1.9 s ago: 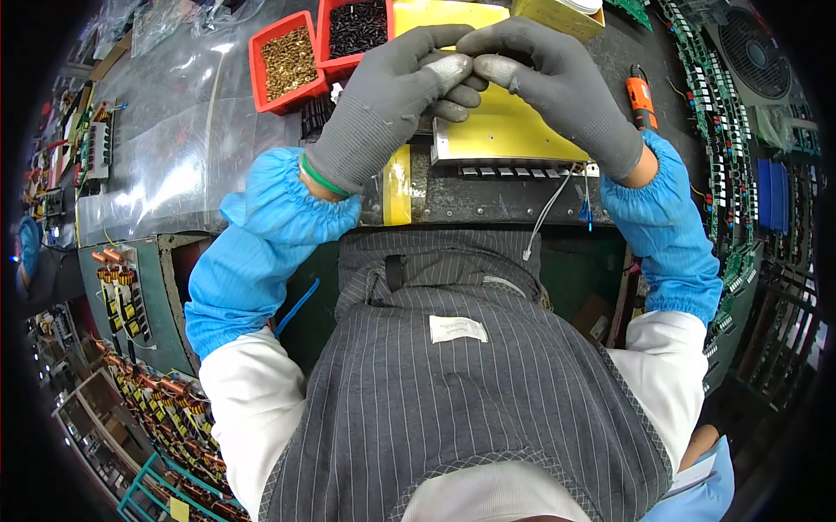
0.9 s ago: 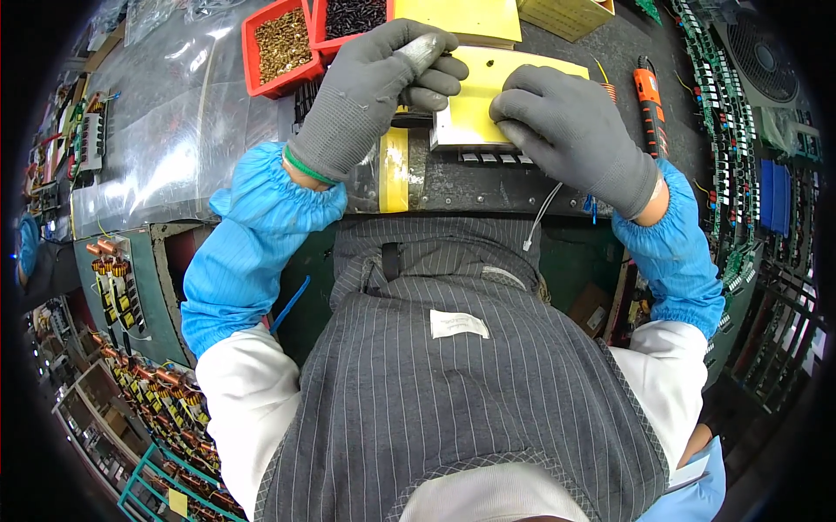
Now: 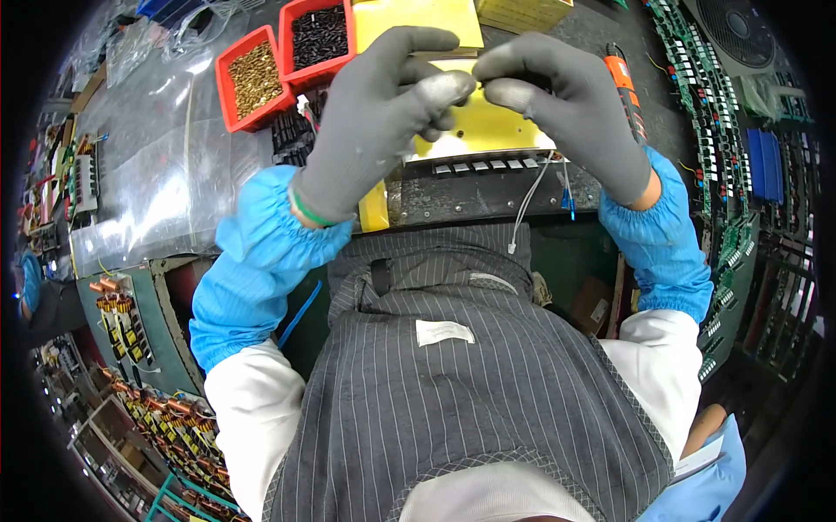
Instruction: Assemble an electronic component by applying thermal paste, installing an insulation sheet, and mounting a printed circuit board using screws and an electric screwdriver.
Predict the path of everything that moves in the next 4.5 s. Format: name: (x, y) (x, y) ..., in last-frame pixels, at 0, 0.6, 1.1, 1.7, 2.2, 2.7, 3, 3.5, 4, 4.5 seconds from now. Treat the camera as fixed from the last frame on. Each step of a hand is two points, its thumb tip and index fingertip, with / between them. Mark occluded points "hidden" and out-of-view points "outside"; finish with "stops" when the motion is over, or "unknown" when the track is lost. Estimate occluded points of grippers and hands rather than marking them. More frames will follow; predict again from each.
green printed circuit board: outside outside outside outside outside (644, 18) (540, 30) (495, 11) (497, 20) (505, 39)
small black spacer: (479, 85) (523, 132) stops
left hand: (455, 81)/(449, 50) (422, 130)/(428, 103) (421, 133)/(426, 104) (392, 130)/(391, 102) (370, 89)/(370, 68) outside outside (364, 4)/(398, 4) outside/(392, 10) (396, 27)/outside
right hand: (497, 93)/(485, 72) (534, 136)/(530, 124) (532, 144)/(528, 124) outside outside (737, 77)/(733, 42) (662, 22)/(629, 4) (550, 75)/(536, 29) (558, 81)/(536, 38) (576, 114)/outside

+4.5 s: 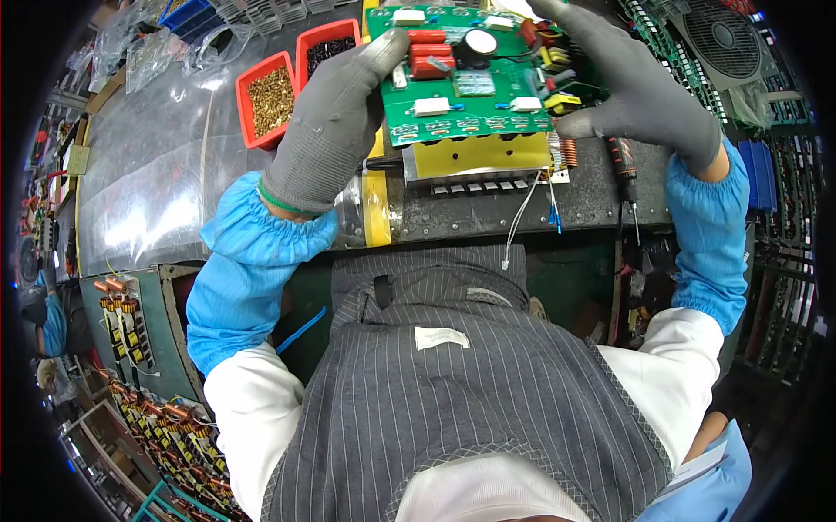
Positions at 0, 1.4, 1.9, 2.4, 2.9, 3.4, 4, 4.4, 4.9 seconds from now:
green printed circuit board: (490, 72) (491, 131) stops
left hand: (399, 62)/(407, 35) (362, 74)/(376, 56) (450, 196)/(442, 77) (446, 200)/(444, 82) (439, 206)/(443, 85) (436, 206)/(443, 84) (444, 201)/(438, 86) (444, 201)/(440, 85) (445, 197)/(463, 89)
right hand: (552, 133)/outside (560, 161)/(513, 76) (557, 163)/(511, 77) (546, 180)/(512, 82) (543, 182)/(511, 84) (543, 178)/(511, 82) (533, 181)/(492, 80) (526, 189)/(488, 87) (524, 193)/(490, 87)

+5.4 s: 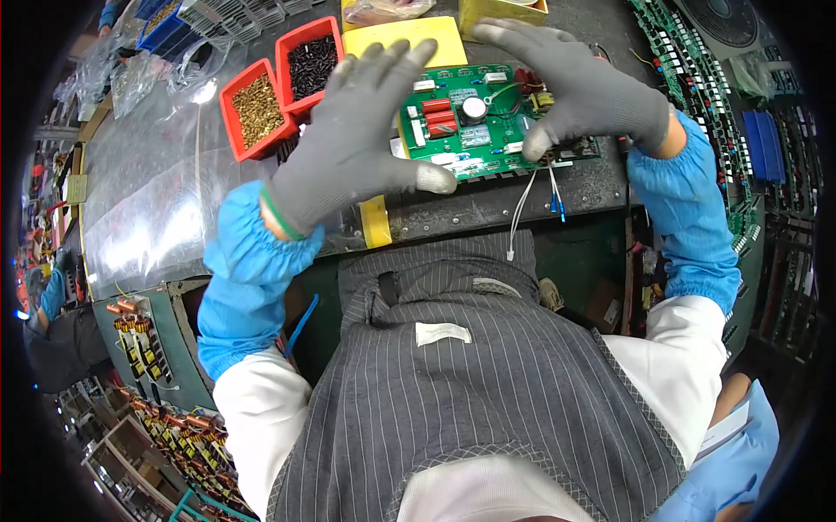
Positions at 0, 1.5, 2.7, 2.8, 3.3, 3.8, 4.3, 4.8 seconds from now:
green printed circuit board: (486, 119) (476, 127) (477, 125) (477, 125) (480, 125) (477, 121) (464, 135) (464, 135)
red and black wires with white connectors: hidden (394, 108) (392, 142) (393, 142) (407, 141) (411, 131) (380, 134) (391, 132)
left hand: (438, 174)/(419, 55) (406, 117)/(383, 91) (381, 139)/(403, 127) (382, 137)/(403, 125) (430, 118)/(398, 149) (428, 100)/(391, 115) (395, 143)/(374, 120) (399, 140)/(388, 118)
right hand: (529, 150)/(480, 39) (494, 159)/(447, 78) (490, 158)/(446, 76) (490, 159)/(447, 76) (485, 175)/(446, 84) (494, 168)/(449, 76) (405, 143)/(369, 108) (412, 115)/(396, 106)

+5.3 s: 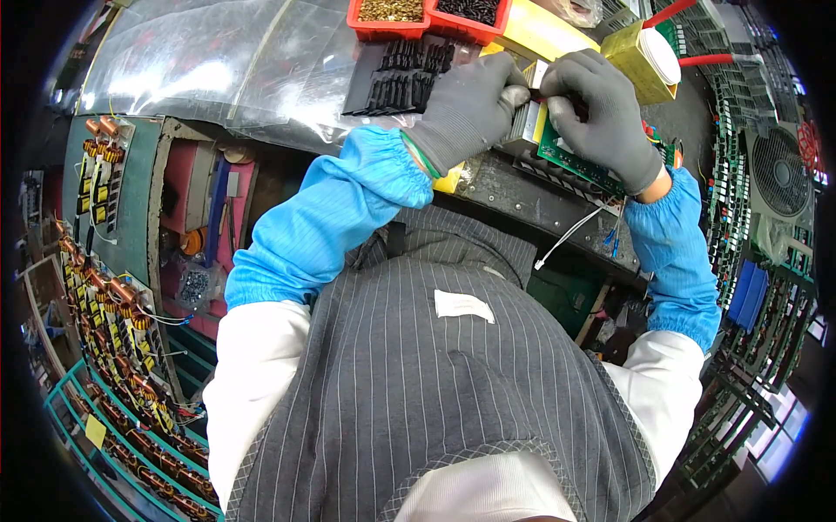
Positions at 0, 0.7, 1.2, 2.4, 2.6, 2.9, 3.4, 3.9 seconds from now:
black end plate: hidden hidden hidden (519, 112) (520, 103) (509, 135) stops
left hand: (518, 92)/(510, 82) (379, 135)/(388, 53) (386, 134)/(394, 41) (547, 71)/(533, 77) (546, 74)/(528, 79) (526, 96)/(525, 89) (533, 89)/(539, 79) (534, 85)/(527, 79)
right hand: (558, 98)/(555, 89) (565, 122)/(564, 111) (565, 123)/(563, 112) (560, 109)/(560, 100) (561, 105)/(560, 92) (454, 20)/(442, 6) (410, 20)/(397, 16) outside

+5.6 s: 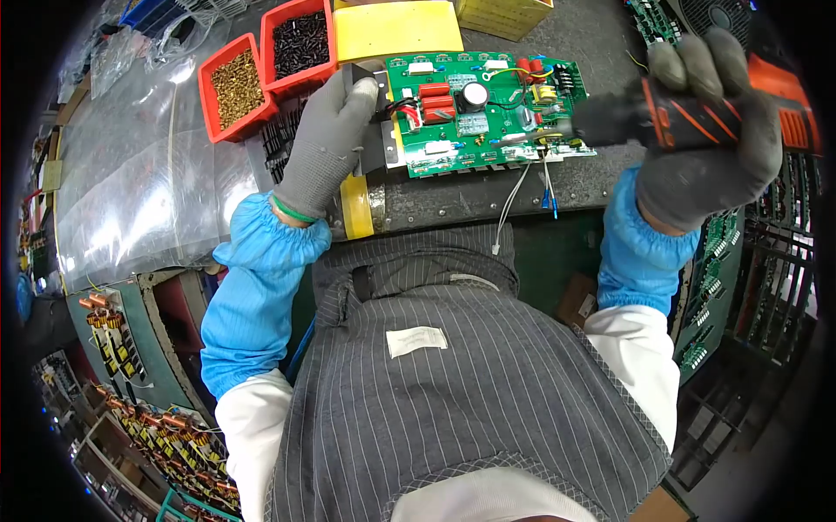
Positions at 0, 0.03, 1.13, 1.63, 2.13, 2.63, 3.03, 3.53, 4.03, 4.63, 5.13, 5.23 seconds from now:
orange and black electric screwdriver: (686, 115) (679, 110) outside outside outside (423, 1) (391, 9) (358, 21) (644, 62) (657, 127) (633, 134) (626, 129)
black end plate: (371, 120) (370, 121) (377, 129) (378, 128) (374, 124) (381, 129) (380, 130) (375, 130) (354, 81) stops
brass screw: hidden hidden (393, 70) (392, 72) (368, 70) (357, 91) hidden hidden hidden hidden hidden hidden
left hand: (370, 81)/(381, 84) (369, 81)/(380, 82) (387, 86)/(393, 70) (382, 82)/(389, 78) (379, 79)/(374, 61) (370, 74)/(381, 78) (371, 75)/(383, 76) (372, 74)/(378, 83) (345, 111)/(336, 78) (431, 177)/(426, 143) (430, 176)/(420, 151) (430, 176)/(419, 151)
right hand: (764, 136)/(744, 66) (757, 125)/(733, 64) outside outside unknown

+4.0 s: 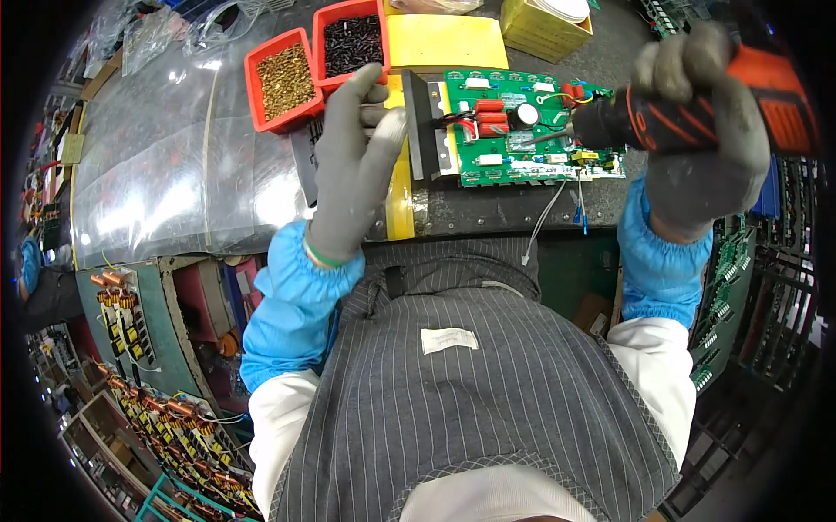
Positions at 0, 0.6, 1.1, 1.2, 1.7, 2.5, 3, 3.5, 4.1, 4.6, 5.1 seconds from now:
green printed circuit board: (533, 128) (533, 128) (533, 128) (533, 128) (533, 128) (533, 128) (533, 128) (533, 128) (533, 128) (532, 142) (169, 228)
heat sink assembly with yellow insulation sheet: (515, 138) (515, 138) (515, 138) (515, 138) (515, 138) (515, 138) (515, 138) (515, 138) (515, 138) (521, 149) (186, 238)
orange and black electric screwdriver: (686, 115) (688, 150) (673, 151) (669, 148) (643, 91) (558, 67) (561, 62) (671, 113) (622, 95) (629, 128) (629, 128)
black end plate: (421, 125) (421, 125) (421, 125) (421, 125) (421, 125) (422, 130) (422, 134) (427, 129) (424, 129) (458, 147) (189, 334)
red and black wires with white connectors: (457, 119) (457, 119) (457, 119) (457, 119) (457, 119) (457, 119) (457, 119) (457, 119) (457, 119) (457, 119) (184, 316)
brass screw: hidden hidden (478, 169) (477, 168) (461, 155) (436, 163) (418, 177) hidden hidden hidden hidden
left hand: (401, 116)/(389, 83) (477, 185)/(477, 153) (476, 184)/(470, 160) (475, 184)/(468, 159) (453, 198)/(428, 91) (453, 178)/(460, 83) (450, 173)/(456, 84) (450, 185)/(418, 58) (444, 190)/(422, 104) (459, 211)/(419, 121) (239, 296)/(188, 274)
right hand: (732, 115)/(701, 64) (738, 154)/(722, 116) (778, 197)/(758, 149) (779, 193)/(760, 150) unknown

